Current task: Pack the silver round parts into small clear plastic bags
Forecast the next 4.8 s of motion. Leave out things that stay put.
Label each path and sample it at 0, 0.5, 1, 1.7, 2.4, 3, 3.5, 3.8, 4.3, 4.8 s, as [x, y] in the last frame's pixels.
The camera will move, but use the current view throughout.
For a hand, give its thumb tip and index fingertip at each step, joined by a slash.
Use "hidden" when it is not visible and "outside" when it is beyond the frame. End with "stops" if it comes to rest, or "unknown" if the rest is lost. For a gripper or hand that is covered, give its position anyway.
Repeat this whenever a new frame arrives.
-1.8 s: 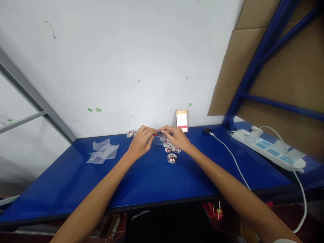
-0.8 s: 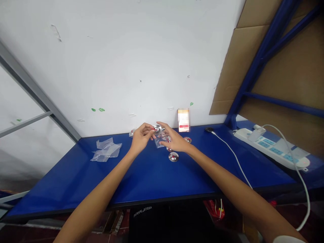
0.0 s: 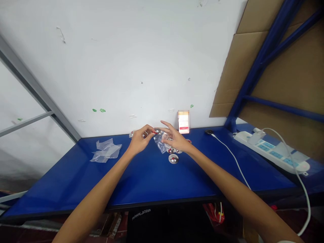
small clear plastic bag: [161, 142] [162, 144] [163, 139] [156, 143] [159, 141] [163, 138] [170, 126] [169, 127] [164, 134] [163, 138]
silver round part: [157, 132] [157, 136] [159, 135] [155, 140] [159, 140] [163, 138] [172, 127] [171, 129] [166, 135] [166, 140]
silver round part: hidden hidden hidden hidden hidden hidden [167, 138] [162, 142] [158, 143] [153, 134]
left hand: [155, 133]/[155, 133] [156, 136]/[156, 135] [157, 136]/[157, 132] [154, 133]/[156, 130] [156, 136]/[157, 126] [152, 131]/[154, 128] [164, 145]/[167, 139] [161, 141]/[162, 143] [157, 141]/[156, 143] [151, 131]/[149, 132]
right hand: [161, 141]/[160, 121] [161, 142]/[158, 125] [162, 136]/[161, 126] [156, 143]/[156, 138] [159, 137]/[157, 136] [165, 133]/[163, 134] [175, 123]/[171, 123] [174, 125]/[171, 125] [168, 131]/[166, 132] [166, 132]/[164, 133]

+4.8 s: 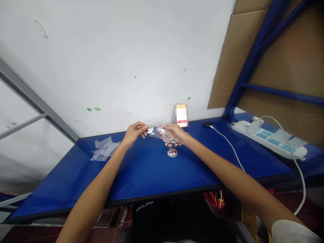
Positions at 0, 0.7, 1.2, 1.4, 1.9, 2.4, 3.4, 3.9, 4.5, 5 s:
silver round part: [150, 130] [153, 134] [155, 133] [154, 134] [156, 136] [156, 136] [157, 137] [158, 137] [157, 133] [157, 134]
left hand: [148, 127]/[146, 128] [150, 132]/[149, 131] [152, 132]/[152, 129] [152, 133]/[151, 129] [155, 134]/[152, 132] [154, 135]/[152, 133] [155, 136]/[149, 134] [156, 132]/[150, 133] [155, 130]/[153, 131] [153, 129]/[151, 129]
right hand: [163, 127]/[161, 128] [161, 131]/[159, 133] [161, 130]/[158, 131] [162, 130]/[158, 131] [161, 131]/[158, 132] [162, 131]/[158, 131] [159, 132]/[155, 132] [159, 131]/[156, 132] [158, 134]/[158, 128] [158, 133]/[158, 129]

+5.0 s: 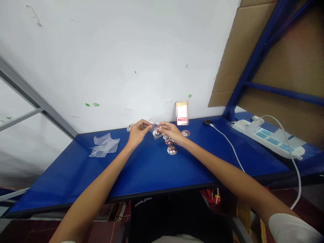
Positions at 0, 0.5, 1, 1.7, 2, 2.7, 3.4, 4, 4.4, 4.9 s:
left hand: [153, 126]/[151, 126] [152, 125]/[149, 124] [153, 125]/[153, 127] [153, 124]/[151, 124] [151, 124]/[147, 120] [156, 131]/[159, 126] [150, 124]/[150, 125] [159, 129]/[160, 130] [155, 128]/[156, 125] [157, 130]/[156, 126]
right hand: [158, 130]/[157, 125] [154, 130]/[155, 126] [157, 128]/[158, 128] [157, 127]/[158, 127] [157, 127]/[156, 128] [159, 127]/[156, 127] [156, 130]/[159, 124] [162, 119]/[155, 131] [157, 129]/[156, 125] [157, 128]/[156, 126]

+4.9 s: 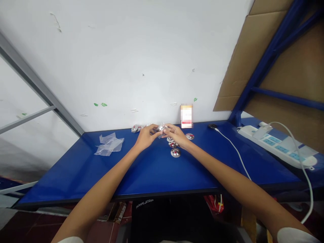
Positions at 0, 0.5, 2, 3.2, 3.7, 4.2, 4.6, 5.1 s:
small clear plastic bag: hidden hidden hidden [109, 138] [120, 143] [122, 143] [124, 143] [148, 128]
flat clear plastic bags: [114, 145] [114, 145] [114, 145] [114, 145] [118, 147] [129, 155] [132, 155] [132, 155]
left hand: [162, 132]/[160, 128] [158, 132]/[159, 129] [134, 119]/[136, 123] [137, 128]/[130, 125] [122, 132]/[114, 133] [137, 138]/[130, 137] [133, 136]/[130, 137] [147, 121]/[145, 124]
right hand: [163, 130]/[161, 128] [162, 132]/[158, 129] [162, 126]/[159, 126] [174, 130]/[170, 132] [175, 129]/[170, 131] [175, 130]/[170, 133] [175, 130]/[170, 132] [172, 130]/[167, 131]

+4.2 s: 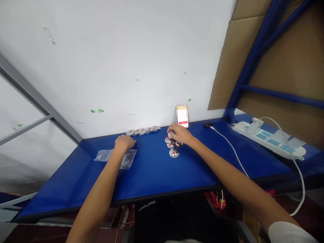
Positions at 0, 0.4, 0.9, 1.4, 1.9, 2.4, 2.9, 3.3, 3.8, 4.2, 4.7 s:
small clear plastic bag: [121, 147] [123, 147] [145, 131] [155, 131] [156, 131] [155, 132] [156, 133] [157, 134] [158, 135] stops
flat clear plastic bags: [128, 159] [121, 160] stops
left hand: [136, 141]/[129, 140] [131, 140]/[128, 140] [144, 125]/[143, 128] [152, 126]/[149, 128] [151, 127]/[149, 128] [150, 127]/[148, 128] [151, 127]/[149, 128] [152, 128]/[151, 128] [160, 144]/[161, 129] [161, 145]/[161, 131] [160, 145]/[160, 133]
right hand: [172, 131]/[168, 134] [172, 131]/[167, 134] [169, 131]/[164, 132] [160, 134]/[160, 130] [163, 129]/[164, 128] [164, 127]/[158, 129] [164, 126]/[160, 132] [163, 128]/[156, 134] [162, 130]/[157, 136] [160, 134]/[157, 139] [159, 136]/[157, 141]

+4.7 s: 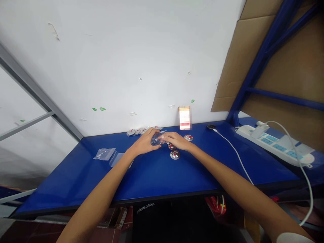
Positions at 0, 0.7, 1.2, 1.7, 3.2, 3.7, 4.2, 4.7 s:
silver round part: hidden hidden hidden hidden hidden [173, 136] [173, 137] [173, 126]
left hand: [161, 146]/[162, 134] [159, 144]/[161, 133] [159, 143]/[160, 135] [159, 143]/[160, 135] [157, 142]/[159, 131] [157, 139]/[158, 129] stops
right hand: [161, 137]/[158, 142] [161, 137]/[161, 143] [161, 137]/[160, 143] [161, 137]/[159, 143] [163, 136]/[157, 134] [174, 136]/[169, 134] [172, 139]/[170, 140] [171, 127]/[172, 128]

